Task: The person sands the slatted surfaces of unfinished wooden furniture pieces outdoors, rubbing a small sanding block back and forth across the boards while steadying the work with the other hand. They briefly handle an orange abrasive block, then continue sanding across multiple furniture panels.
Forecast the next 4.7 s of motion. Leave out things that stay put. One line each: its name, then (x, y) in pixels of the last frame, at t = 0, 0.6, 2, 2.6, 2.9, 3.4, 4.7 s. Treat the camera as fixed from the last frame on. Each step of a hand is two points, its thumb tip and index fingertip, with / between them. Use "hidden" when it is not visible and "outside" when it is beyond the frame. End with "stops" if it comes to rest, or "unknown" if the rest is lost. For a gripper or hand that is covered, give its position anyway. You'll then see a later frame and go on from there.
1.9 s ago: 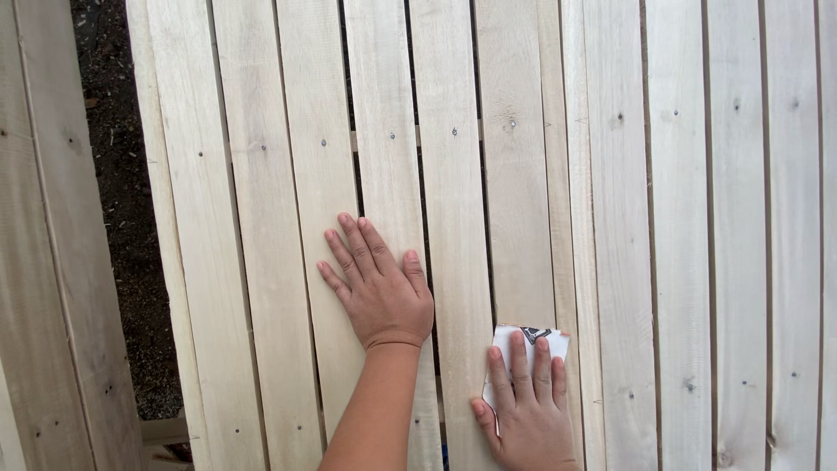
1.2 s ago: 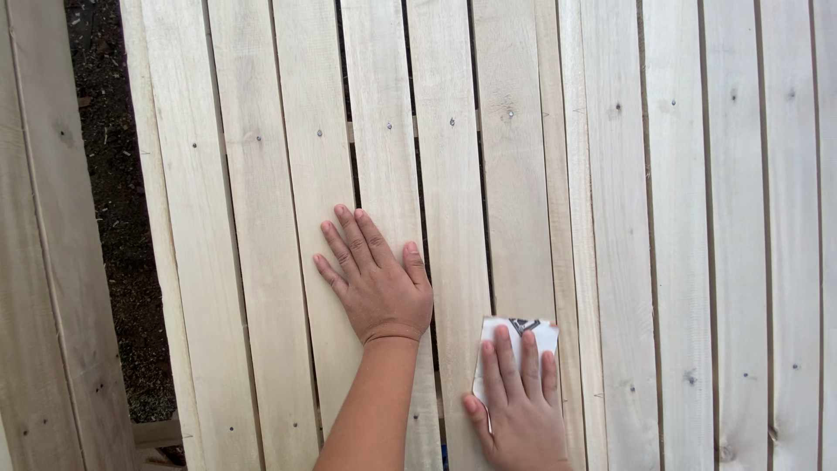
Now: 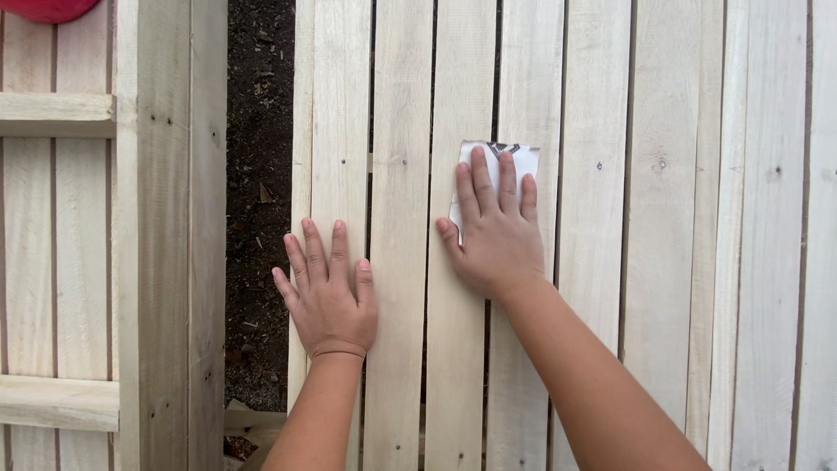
orange sandpaper piece with white backing: (496, 183) (463, 397) (469, 286) (489, 128) (475, 383) (505, 125) (513, 416)
left hand: (363, 261)/(337, 222) (378, 262)/(354, 219) (380, 265)/(355, 220) stops
right hand: (443, 217)/(467, 163) (413, 429)/(439, 370) (421, 323)/(452, 269) (427, 156)/(462, 103) (420, 412)/(450, 356) (447, 160)/(482, 110) (453, 439)/(488, 386)

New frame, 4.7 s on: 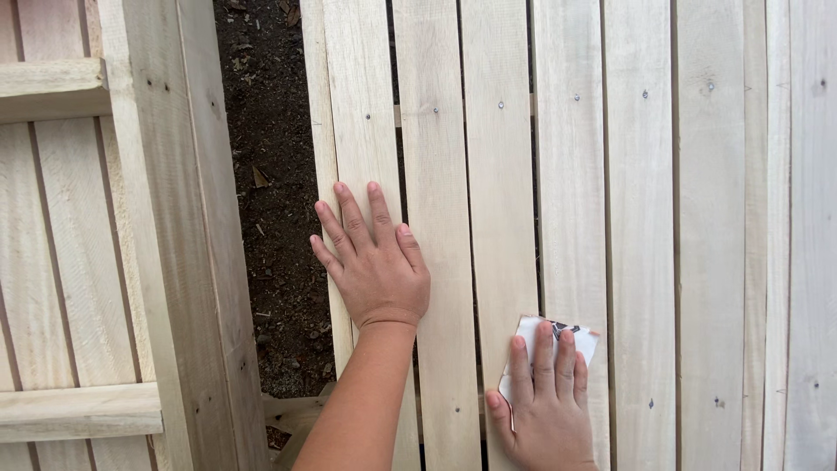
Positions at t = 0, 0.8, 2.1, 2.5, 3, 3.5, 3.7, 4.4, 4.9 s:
orange sandpaper piece with white backing: (549, 361) (580, 336) (476, 116) (456, 351) (442, 127) (456, 200) (452, 75) (464, 107) (431, 335)
left hand: (400, 230)/(367, 184) (403, 228)/(369, 182) (379, 240)/(363, 194) (370, 248)/(342, 203) (373, 245)/(340, 202) (375, 250)/(340, 206) (374, 246)/(341, 202) (381, 253)/(358, 205) (348, 249)/(318, 211)
right hand: (492, 391)/(521, 336) (518, 353)/(563, 302) (421, 152)/(449, 89) (412, 390)/(415, 329) (392, 171)/(415, 108) (403, 241)/(422, 181) (399, 118)/(422, 59) (407, 149)/(428, 90) (391, 376)/(402, 316)

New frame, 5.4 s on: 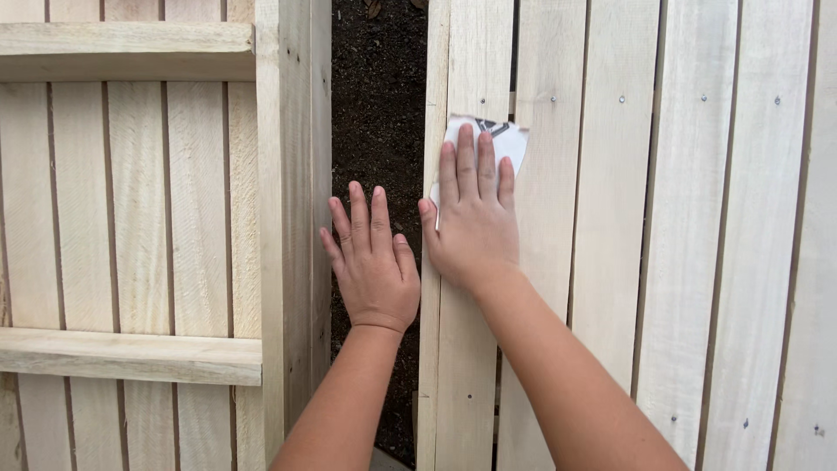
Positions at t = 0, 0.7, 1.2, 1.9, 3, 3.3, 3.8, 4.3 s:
orange sandpaper piece with white backing: (480, 161) (468, 155) (462, 126) (503, 87) (459, 235) (459, 149) (461, 143) (446, 245)
left hand: (398, 236)/(372, 184) (330, 244)/(312, 183) (327, 242)/(310, 179) (330, 232)/(297, 173) (338, 241)/(305, 180) (338, 234)/(306, 173) stops
right hand: (425, 200)/(453, 141) (413, 192)/(430, 137) (412, 168)/(422, 117) (433, 117)/(466, 65) (413, 271)/(422, 216) (409, 192)/(425, 140) (416, 189)/(429, 140) (406, 297)/(414, 241)

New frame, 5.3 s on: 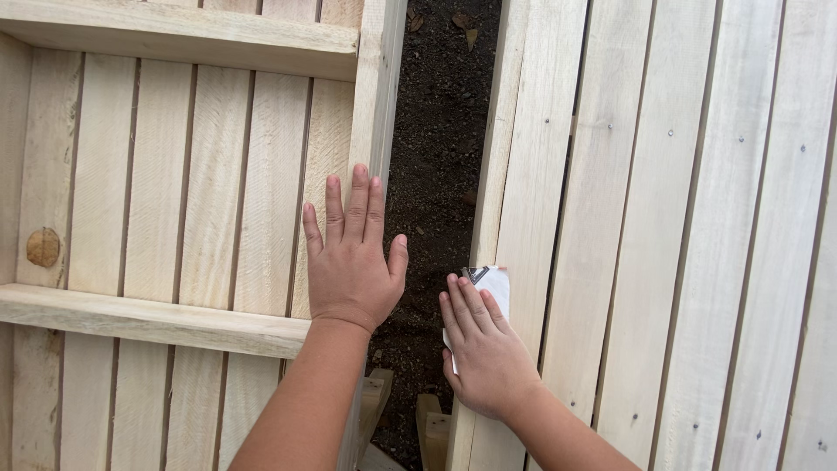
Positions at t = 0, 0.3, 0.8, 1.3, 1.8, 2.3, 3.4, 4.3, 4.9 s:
orange sandpaper piece with white backing: (480, 307) (480, 284) (516, 159) (564, 116) (563, 289) (548, 342) (616, 312) (751, 175) (753, 319)
left hand: (398, 235)/(374, 177) (400, 234)/(376, 175) (402, 236)/(376, 177) (400, 242)/(374, 184) (392, 246)/(368, 188) (434, 267)/(435, 212) (529, 270)/(531, 219) (564, 271)/(536, 219) (578, 279)/(543, 229)
right hand: (442, 338)/(444, 279) (436, 311)/(451, 254) (464, 193)/(482, 138) (500, 138)/(538, 96) (504, 311)/(538, 260) (496, 367)/(526, 317) (561, 335)/(589, 286) (681, 189)/(729, 152) (683, 330)/(732, 291)

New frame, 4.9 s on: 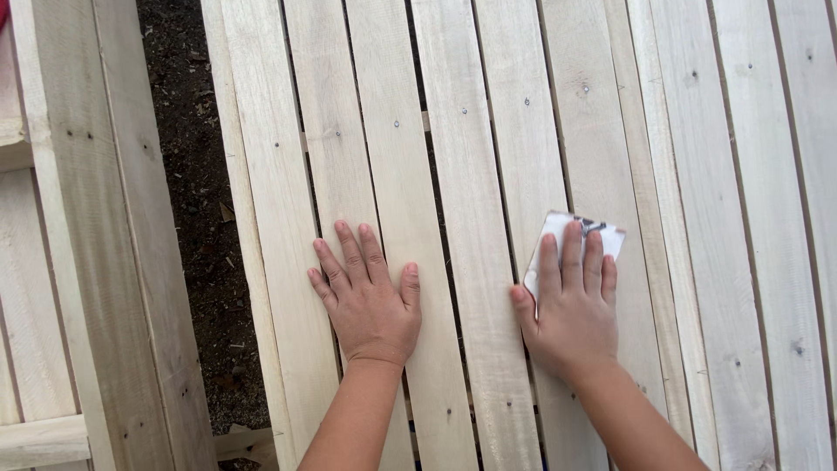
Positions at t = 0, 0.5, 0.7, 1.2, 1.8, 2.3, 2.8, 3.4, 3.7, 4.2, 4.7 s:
orange sandpaper piece with white backing: (574, 256) (575, 340) (602, 228) (376, 182) (488, 134) (445, 166) (483, 155) (513, 141) (528, 134) (506, 135) (534, 101)
left hand: (409, 266)/(360, 227) (408, 265)/(364, 232) (411, 266)/(367, 231) (241, 243)/(228, 251) (291, 231)/(244, 210) (300, 233)/(264, 201) (299, 230)/(263, 198) (299, 234)/(260, 206) stops
right hand: (517, 286)/(555, 234) (529, 381)/(546, 319) (548, 262)/(582, 209) (323, 214)/(347, 159) (421, 165)/(460, 120) (471, 163)/(489, 122) (433, 167)/(482, 123) (648, 94)/(703, 49) (462, 145)/(511, 101) (448, 138)/(506, 101) (478, 137)/(529, 94)

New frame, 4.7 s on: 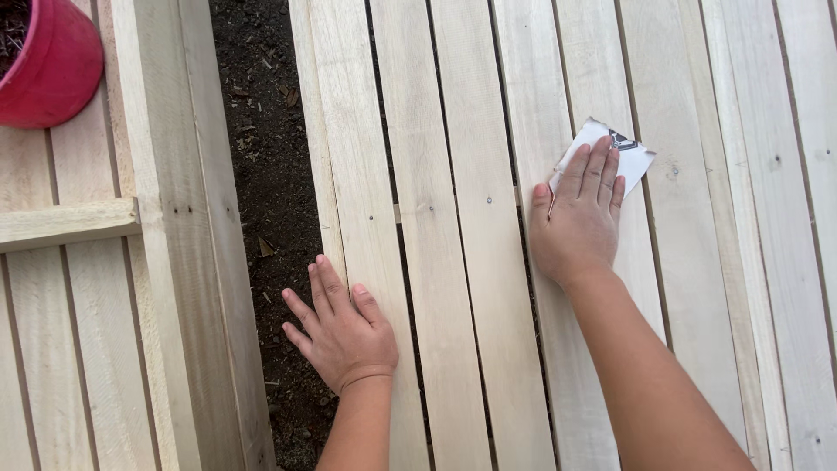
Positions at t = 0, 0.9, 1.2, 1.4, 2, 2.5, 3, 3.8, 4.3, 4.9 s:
orange sandpaper piece with white backing: (602, 166) (592, 281) (605, 216) (634, 421) (637, 389) (652, 214) (691, 284) (696, 320) (703, 449) outside
left hand: (360, 289)/(320, 259) (349, 277)/(308, 245) (384, 288)/(345, 249) (467, 356)/(428, 318) (492, 371)/(456, 334) (493, 365)/(459, 328) (492, 361)/(457, 323) (535, 387)/(496, 354) (593, 432)/(551, 398) outside/(692, 436)
right hand: (544, 197)/(594, 157) (532, 312)/(561, 258) (555, 258)/(576, 206) (580, 454)/(600, 398) (593, 439)/(606, 377) (602, 249)/(627, 197) (635, 318)/(667, 261) (653, 358)/(669, 308) (668, 461)/(672, 410) (779, 421)/(701, 429)

